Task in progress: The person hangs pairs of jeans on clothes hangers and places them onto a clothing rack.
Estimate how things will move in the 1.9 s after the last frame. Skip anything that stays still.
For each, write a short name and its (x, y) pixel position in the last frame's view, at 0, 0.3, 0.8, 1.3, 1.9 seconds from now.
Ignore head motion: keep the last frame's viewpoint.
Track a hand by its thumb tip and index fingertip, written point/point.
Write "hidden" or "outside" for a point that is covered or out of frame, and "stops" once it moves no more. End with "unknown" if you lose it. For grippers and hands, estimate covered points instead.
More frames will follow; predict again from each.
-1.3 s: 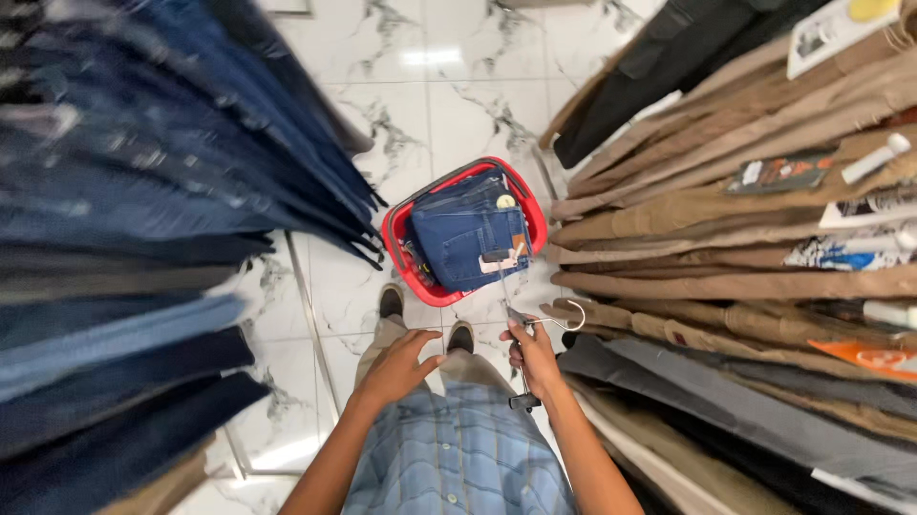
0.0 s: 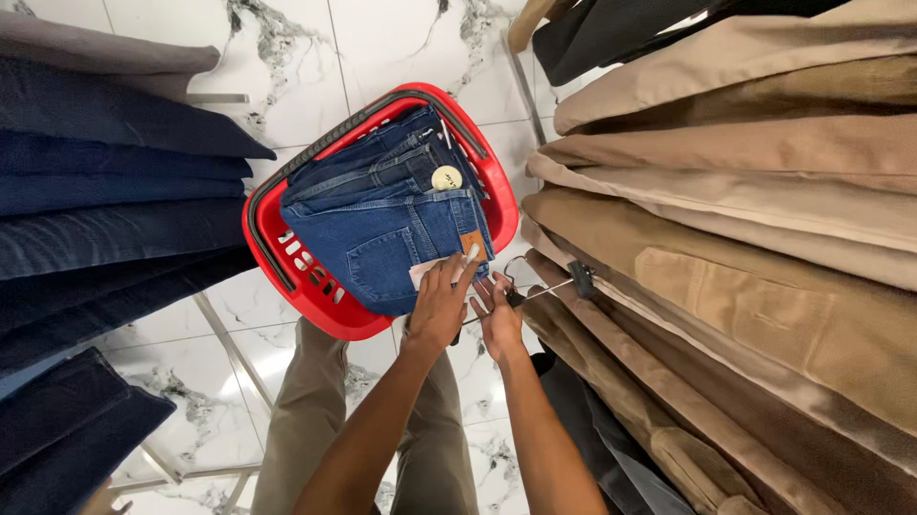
blue jeans with brown leather patch: (394, 250) (394, 246) (392, 253) (353, 311) (395, 443)
metal clip hanger: (516, 299) (513, 297) (499, 277) (487, 360) (527, 420)
left hand: (463, 304)/(476, 260) (453, 287)/(471, 248) (358, 272)/(351, 252) (238, 332)/(250, 351) (294, 399)/(310, 418)
right hand: (501, 283)/(495, 274) (492, 276)/(485, 271) (466, 255)/(497, 249) (457, 341)/(465, 332) (483, 403)/(495, 394)

